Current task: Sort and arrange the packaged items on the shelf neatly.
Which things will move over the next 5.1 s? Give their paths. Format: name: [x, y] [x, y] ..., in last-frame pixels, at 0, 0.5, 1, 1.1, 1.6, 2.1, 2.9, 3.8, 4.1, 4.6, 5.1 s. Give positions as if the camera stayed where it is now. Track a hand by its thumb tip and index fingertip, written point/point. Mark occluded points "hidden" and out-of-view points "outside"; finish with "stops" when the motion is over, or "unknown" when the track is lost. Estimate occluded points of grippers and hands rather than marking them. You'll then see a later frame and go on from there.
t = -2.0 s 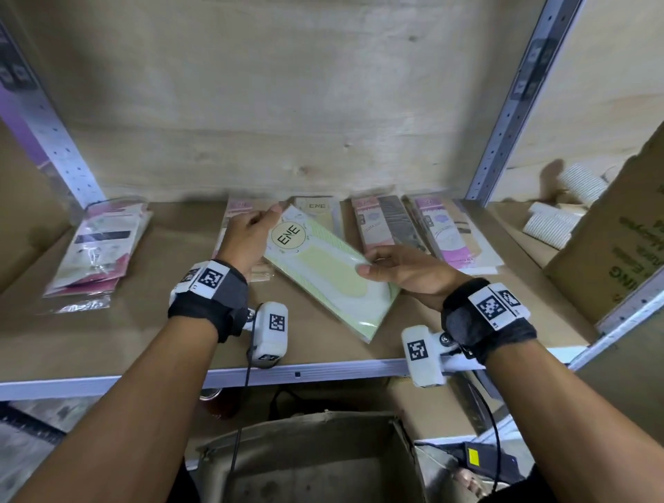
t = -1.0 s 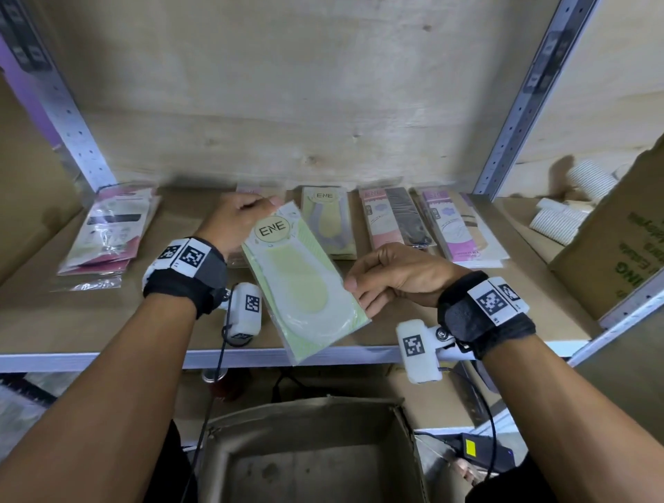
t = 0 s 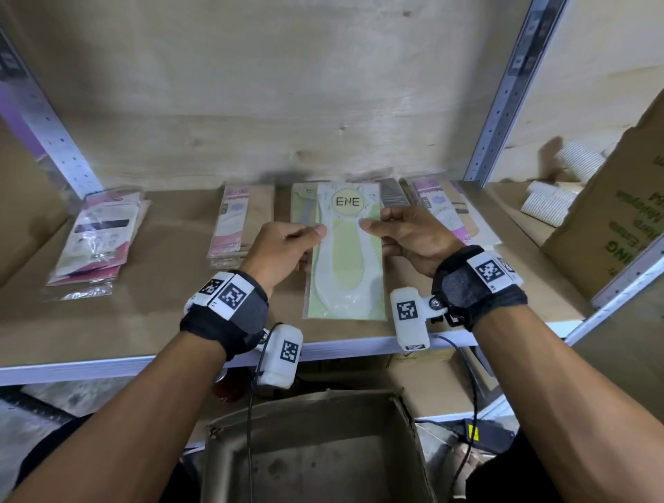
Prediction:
green ENE foot sock packet: [347, 251] [336, 221] [331, 217] [330, 213] [314, 202] [317, 212] [319, 198] stops
black stocking packet with pink label: [100, 233] [100, 233] [100, 233] [100, 233] [100, 233] [100, 233] [100, 233] [106, 230] [119, 229] [186, 193] [306, 231]
left hand: [322, 227]/[324, 235] [312, 230]/[314, 233] [312, 244]/[308, 239] [305, 242]/[303, 236] [302, 224]/[291, 221] [296, 232]/[289, 223] [180, 197]/[185, 198] [65, 264]/[69, 266] [87, 248]/[84, 250] [167, 171]/[189, 193] [282, 213]/[286, 210]
right hand: [363, 224]/[381, 227] [351, 255]/[344, 249] [354, 247]/[357, 246] [358, 246]/[357, 241] [335, 228]/[343, 223] [333, 234]/[345, 224] [272, 219]/[272, 216] [126, 254]/[129, 244] [145, 243]/[142, 235] [242, 232]/[236, 218] [350, 240]/[348, 231]

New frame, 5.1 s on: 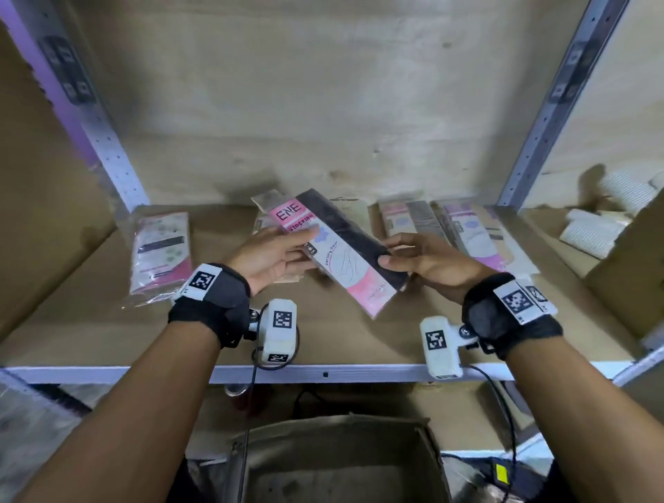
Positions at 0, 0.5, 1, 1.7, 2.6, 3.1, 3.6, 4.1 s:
black stocking packet with pink label: [337, 251] [357, 269] [330, 267] [346, 225] [417, 203] [419, 229] stops
left hand: [317, 233]/[320, 230] [289, 197]/[284, 233] [282, 189]/[290, 219] [352, 269]/[352, 256] [403, 235]/[396, 232] [404, 252]/[396, 249] [406, 254]/[395, 242] [370, 226]/[361, 219]
right hand: [382, 263]/[379, 253] [411, 267]/[406, 264] [387, 277]/[382, 268] [367, 262]/[382, 253] [443, 229]/[449, 232] [445, 246]/[451, 248] [444, 246]/[451, 244] [451, 219]/[452, 214]

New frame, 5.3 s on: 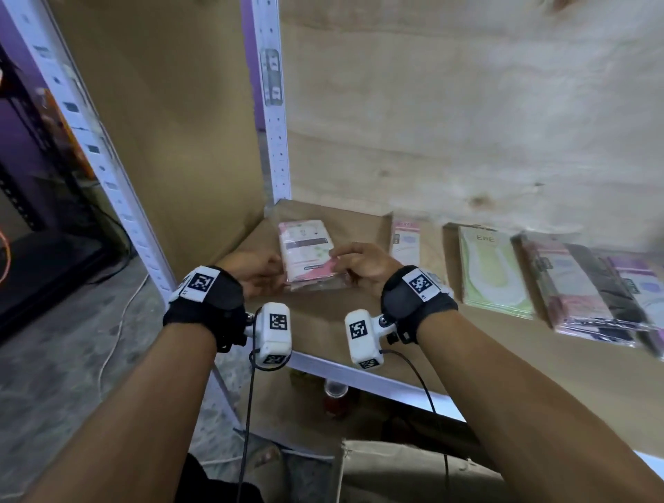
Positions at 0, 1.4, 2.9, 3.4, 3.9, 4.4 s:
beige stocking packet with pink label: [307, 251] [491, 318] [511, 261] [486, 273] [428, 233] [415, 250]
left hand: [276, 265]/[281, 265] [473, 237]/[468, 244] [509, 249]/[502, 272] [491, 310]/[479, 304] [400, 263]/[405, 254] [389, 274]/[389, 269]
right hand: [336, 273]/[332, 257] [559, 326]/[543, 321] [571, 290]/[574, 288] [524, 329]/[515, 305] [449, 271]/[459, 258] [430, 279]/[441, 261]

